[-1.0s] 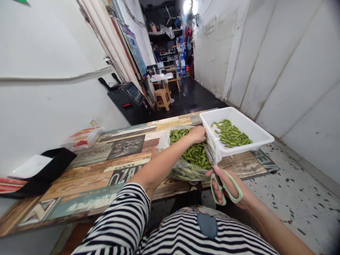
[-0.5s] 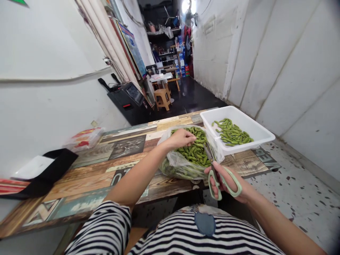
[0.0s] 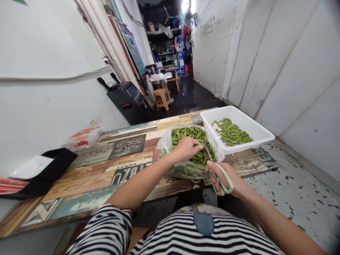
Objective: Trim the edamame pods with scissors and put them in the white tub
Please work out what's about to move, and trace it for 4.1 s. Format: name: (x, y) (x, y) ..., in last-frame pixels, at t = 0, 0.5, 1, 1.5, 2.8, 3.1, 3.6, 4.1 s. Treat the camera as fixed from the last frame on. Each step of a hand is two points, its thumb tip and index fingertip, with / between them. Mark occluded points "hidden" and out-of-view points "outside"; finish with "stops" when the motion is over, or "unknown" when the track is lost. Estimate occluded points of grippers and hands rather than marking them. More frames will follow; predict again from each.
pale green-handled scissors: (215, 170) (223, 170) (219, 171) (216, 169) (220, 174) (217, 170) (213, 168) (213, 168)
left hand: (202, 146)/(196, 153) (202, 139)/(205, 139) (199, 148)/(200, 146) (200, 151)/(200, 152) (201, 135)/(203, 132) (200, 143)/(199, 141) (199, 145)/(198, 144) (205, 145)/(200, 146)
right hand: (206, 161)/(206, 171) (219, 162)/(213, 171) (211, 162)/(209, 173) (206, 163)/(209, 174) (214, 164)/(209, 175) (213, 160)/(207, 172) (207, 160)/(206, 172) (208, 159)/(203, 170)

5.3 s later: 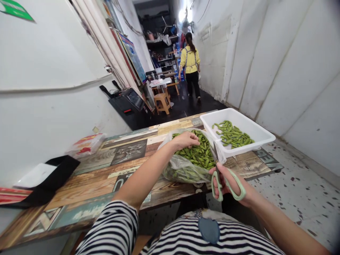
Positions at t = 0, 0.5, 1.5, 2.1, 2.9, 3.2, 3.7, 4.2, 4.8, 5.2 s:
pale green-handled scissors: (219, 171) (215, 169) (215, 174) (228, 171) (217, 169) (214, 169) (213, 170) (213, 167) (229, 168) (223, 170)
green edamame pod: (199, 143) (200, 149) (218, 129) hidden hidden hidden hidden hidden hidden hidden
green edamame pod: hidden hidden hidden hidden (203, 146) (198, 151) (197, 144) (201, 148) hidden hidden
left hand: (202, 145)/(199, 144) (202, 151)/(198, 150) (214, 130)/(216, 125) (212, 144)/(213, 143) (204, 144)/(203, 148) (201, 148)/(200, 153) (198, 143)/(196, 142) (201, 149)/(196, 148) (215, 150)/(210, 150) (207, 141)/(207, 144)
right hand: (216, 163)/(211, 172) (204, 161)/(208, 172) (211, 166)/(208, 178) (228, 162)/(219, 172) (210, 164)/(208, 175) (207, 165)/(206, 175) (209, 162)/(205, 173) (209, 160)/(206, 171) (228, 160)/(219, 168) (219, 162)/(214, 172)

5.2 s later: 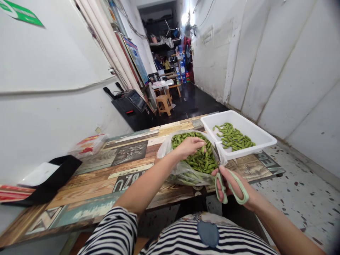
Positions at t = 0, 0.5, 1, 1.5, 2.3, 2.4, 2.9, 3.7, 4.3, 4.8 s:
pale green-handled scissors: (223, 174) (212, 170) (212, 171) (211, 177) (230, 178) (227, 176) (215, 171) (214, 172) (215, 172) (221, 174)
green edamame pod: (205, 147) (200, 151) (199, 147) (203, 136) hidden hidden hidden hidden hidden hidden
green edamame pod: hidden hidden hidden hidden hidden (204, 145) (202, 152) (201, 149) (201, 152) hidden
left hand: (207, 144)/(207, 146) (204, 148)/(198, 155) (197, 142)/(197, 149) (205, 134)/(205, 137) (216, 150)/(210, 151) (206, 146)/(203, 149) (201, 152)/(200, 157) (202, 148)/(200, 148) (204, 153)/(201, 156) (203, 144)/(205, 141)
right hand: (218, 165)/(213, 175) (205, 165)/(207, 178) (209, 164)/(204, 175) (208, 166)/(203, 179) (228, 168)/(219, 177) (225, 167)/(217, 177) (208, 166)/(206, 175) (210, 164)/(207, 175) (209, 163)/(206, 173) (218, 164)/(211, 176)

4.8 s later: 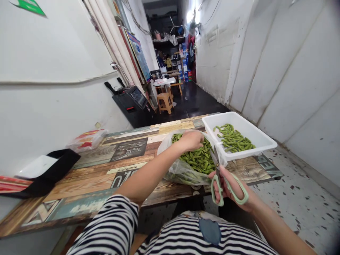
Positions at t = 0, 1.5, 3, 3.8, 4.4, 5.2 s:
pale green-handled scissors: (220, 175) (214, 172) (216, 172) (216, 172) (216, 172) (223, 173)
green edamame pod: hidden hidden hidden (198, 149) (205, 151) hidden
left hand: (204, 144)/(206, 141) (206, 146)/(200, 145) (198, 155)/(197, 154) (202, 151)/(200, 153) (208, 154)/(204, 153) (199, 148)/(201, 149)
right hand: (218, 165)/(210, 176) (210, 163)/(205, 173) (210, 171)/(208, 172) (210, 167)/(210, 176) (213, 165)/(209, 174) (222, 166)/(214, 173)

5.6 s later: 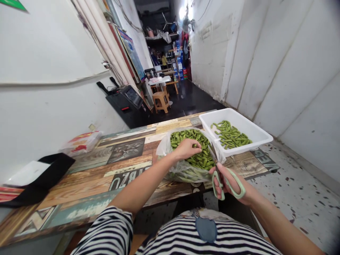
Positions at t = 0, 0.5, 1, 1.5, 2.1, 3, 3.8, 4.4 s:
green edamame pod: (198, 147) (203, 153) (204, 148) (201, 147) hidden hidden hidden hidden
green edamame pod: hidden hidden hidden hidden hidden (200, 148) (201, 145) (194, 138)
left hand: (202, 151)/(202, 151) (206, 154)/(203, 157) (206, 147)/(202, 147) (206, 147)/(203, 146) (198, 142)/(200, 142) (202, 150)/(197, 148) (204, 142)/(197, 144) (195, 137)/(193, 136)
right hand: (215, 164)/(211, 172) (210, 168)/(212, 178) (213, 163)/(207, 172) (211, 162)/(208, 173) (221, 163)/(214, 172) (208, 163)/(205, 172) (210, 161)/(204, 170) (213, 163)/(209, 173)

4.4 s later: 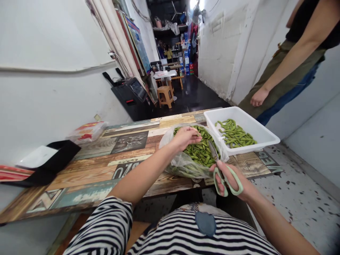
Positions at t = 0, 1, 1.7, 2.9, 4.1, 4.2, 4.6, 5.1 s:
left hand: (199, 133)/(197, 132) (204, 140)/(203, 139) (207, 142)/(204, 144) (205, 147)/(203, 152) (185, 142)/(193, 138) (185, 142)/(190, 141) (205, 145)/(203, 145) (205, 143)/(203, 145)
right hand: (215, 160)/(211, 169) (215, 160)/(211, 168) (208, 161)/(211, 171) (208, 165)/(213, 175) (218, 167)/(214, 173) (217, 167)/(213, 173) (213, 162)/(213, 175) (212, 161)/(208, 170)

